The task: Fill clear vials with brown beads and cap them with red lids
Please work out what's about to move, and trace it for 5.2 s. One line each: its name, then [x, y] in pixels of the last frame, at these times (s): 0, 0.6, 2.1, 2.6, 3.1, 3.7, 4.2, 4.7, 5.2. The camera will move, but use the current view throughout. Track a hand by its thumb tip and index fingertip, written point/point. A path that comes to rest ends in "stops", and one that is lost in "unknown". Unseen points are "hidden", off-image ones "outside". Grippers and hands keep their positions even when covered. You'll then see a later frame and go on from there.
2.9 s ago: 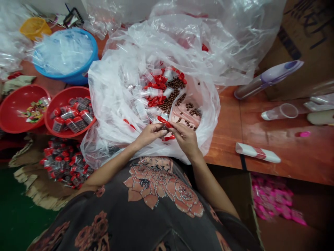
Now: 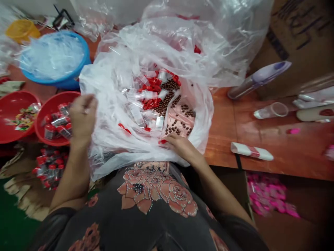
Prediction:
clear vial of brown beads: hidden hidden [161, 130] [158, 125] [159, 124] [159, 122] [170, 123] [165, 115] [160, 114]
clear scooping vial: [160, 122] [160, 122] [173, 131] [169, 128] [178, 123] [175, 121] [178, 119] [169, 132] [173, 127]
left hand: [97, 102]/[109, 104] [155, 103]/[158, 105] [164, 131]/[163, 133] [160, 127]/[161, 130] [160, 126]/[162, 129] [163, 125]/[164, 121] [176, 128]/[178, 122] [172, 118]/[172, 116] [166, 118]/[165, 112]
right hand: [166, 142]/[161, 139] [166, 134]/[164, 134] [176, 133]/[171, 129] [168, 131]/[166, 124] [180, 124]/[175, 121] [173, 125]/[173, 117] [182, 121]/[181, 119] [159, 135]/[164, 125] [173, 127]/[172, 122]

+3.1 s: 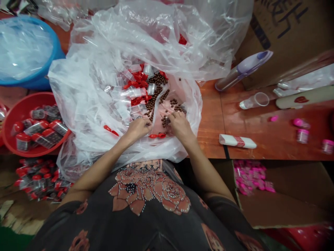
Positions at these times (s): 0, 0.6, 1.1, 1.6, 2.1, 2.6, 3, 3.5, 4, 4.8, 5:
clear vial of brown beads: [149, 123] [148, 122] [159, 122] [153, 115] [148, 114] [147, 121] [151, 126] [156, 132] [159, 136] [156, 133] [157, 134]
red lid: [158, 136] [158, 136] [158, 136] [158, 136] [158, 136] [158, 140] [177, 129] [173, 139] [178, 136] [170, 146] [169, 142]
clear scooping vial: [168, 121] [165, 120] [167, 118] [158, 133] [163, 126] [167, 114] stops
left hand: [150, 126]/[152, 128] [153, 125]/[154, 120] [164, 127]/[167, 121] [160, 118]/[160, 115] [154, 118]/[153, 112] [150, 125]/[153, 118] [153, 129]/[158, 124] [156, 135]/[161, 131] [163, 139]/[167, 135] [158, 135]/[159, 120] [160, 136]/[160, 123]
right hand: [170, 121]/[165, 118] [162, 124]/[162, 116] [170, 120]/[169, 118] [148, 136]/[153, 125] [163, 126]/[161, 120] [159, 137]/[158, 135] [167, 122]/[166, 116] [159, 134]/[162, 130] [173, 123]/[173, 121] [166, 133]/[168, 128] [169, 127]/[172, 115]

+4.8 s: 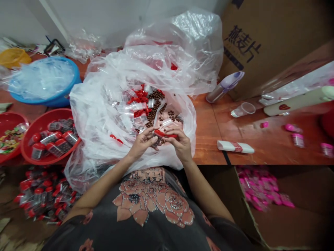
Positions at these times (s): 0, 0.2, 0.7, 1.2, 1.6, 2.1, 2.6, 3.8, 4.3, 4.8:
clear vial of brown beads: [157, 139] [158, 140] [153, 146] [149, 148] [112, 127] [68, 121] hidden hidden hidden hidden
red lid: [165, 134] [165, 134] [153, 140] [145, 142] [113, 118] hidden hidden hidden hidden hidden
clear vial of brown beads: hidden hidden hidden hidden hidden hidden [145, 131] [148, 130] [152, 131] [153, 131]
left hand: [158, 139]/[159, 128] [160, 140]/[160, 130] [154, 130]/[159, 129] [150, 133]/[155, 130] [106, 117]/[114, 117] [80, 116]/[73, 106] [147, 132]/[151, 128] [151, 133]/[155, 129] [152, 134]/[158, 129] [152, 135]/[160, 129]
right hand: [166, 137]/[167, 133] [168, 133]/[169, 123] [151, 150]/[153, 131] [145, 153]/[150, 140] [161, 129]/[159, 122] [179, 117]/[177, 116] [177, 121]/[175, 121] [168, 111]/[170, 105] [179, 118]/[178, 115] [168, 115]/[166, 111]

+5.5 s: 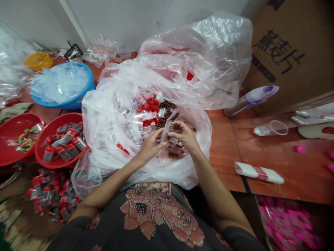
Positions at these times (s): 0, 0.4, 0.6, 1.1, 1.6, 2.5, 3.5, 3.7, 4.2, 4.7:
clear scooping vial: [174, 140] [174, 140] [174, 140] [174, 140] [174, 144] [174, 149] stops
clear vial of brown beads: [161, 137] [165, 138] [165, 137] [160, 135] [163, 133] [167, 135] [149, 131] [147, 130] stops
left hand: [166, 143]/[166, 130] [166, 142]/[167, 136] [167, 141]/[166, 137] [166, 138]/[163, 132] [164, 137]/[166, 126] [170, 137]/[171, 130] [153, 135]/[155, 127] [149, 134]/[151, 128] stops
right hand: [167, 134]/[170, 125] [180, 130]/[177, 129] [176, 136]/[174, 131] [177, 131]/[174, 121] [172, 135]/[167, 131] [180, 136]/[177, 128] [169, 124]/[166, 123] [165, 119]/[162, 117] [162, 118]/[161, 109] [156, 123]/[156, 119]

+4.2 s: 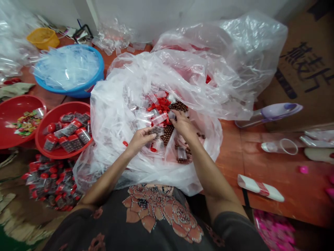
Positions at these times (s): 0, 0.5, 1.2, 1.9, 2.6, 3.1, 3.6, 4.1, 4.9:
clear vial of brown beads: [157, 131] [157, 133] [158, 143] [163, 152] [165, 158] [169, 160] [168, 161] [165, 164] [157, 158]
red lid: hidden hidden [175, 135] [169, 148] [171, 155] [177, 159] [173, 154] [169, 156] [158, 149]
left hand: [158, 135]/[159, 130] [158, 138]/[160, 130] [163, 149]/[165, 140] [166, 158]/[169, 149] [170, 165]/[172, 156] [173, 167]/[176, 155] [172, 152]/[175, 151] [167, 145]/[176, 151] [156, 141]/[162, 143]
right hand: [172, 119]/[172, 110] [165, 123]/[165, 119] [179, 140]/[176, 136] [172, 156]/[169, 144] [175, 161]/[171, 154] [182, 163]/[179, 159] [165, 168]/[172, 151] [172, 161]/[175, 148] [155, 166]/[159, 145]

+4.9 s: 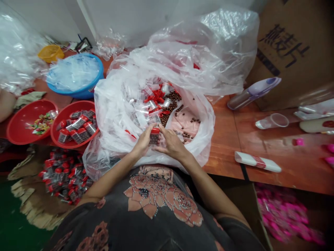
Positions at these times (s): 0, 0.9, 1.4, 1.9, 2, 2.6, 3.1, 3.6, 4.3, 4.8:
clear vial of brown beads: hidden hidden [159, 127] [180, 138] [180, 139] [177, 140] [172, 134] [158, 120] [157, 125] [155, 128]
left hand: [152, 122]/[158, 125] [142, 121]/[142, 111] [160, 132]/[164, 133] [177, 150]/[183, 139] [176, 151]/[182, 138] [176, 151]/[182, 144] [172, 138]/[172, 136] [163, 123]/[163, 117] [158, 126]/[162, 125] [156, 125]/[159, 124]
right hand: [154, 147]/[156, 127] [157, 121]/[154, 117] [175, 145]/[169, 140] [170, 114]/[170, 106] [176, 117]/[174, 111] [165, 121]/[160, 118] [166, 121]/[168, 113] [172, 115]/[170, 115] [161, 124]/[158, 124] [162, 113]/[159, 111]

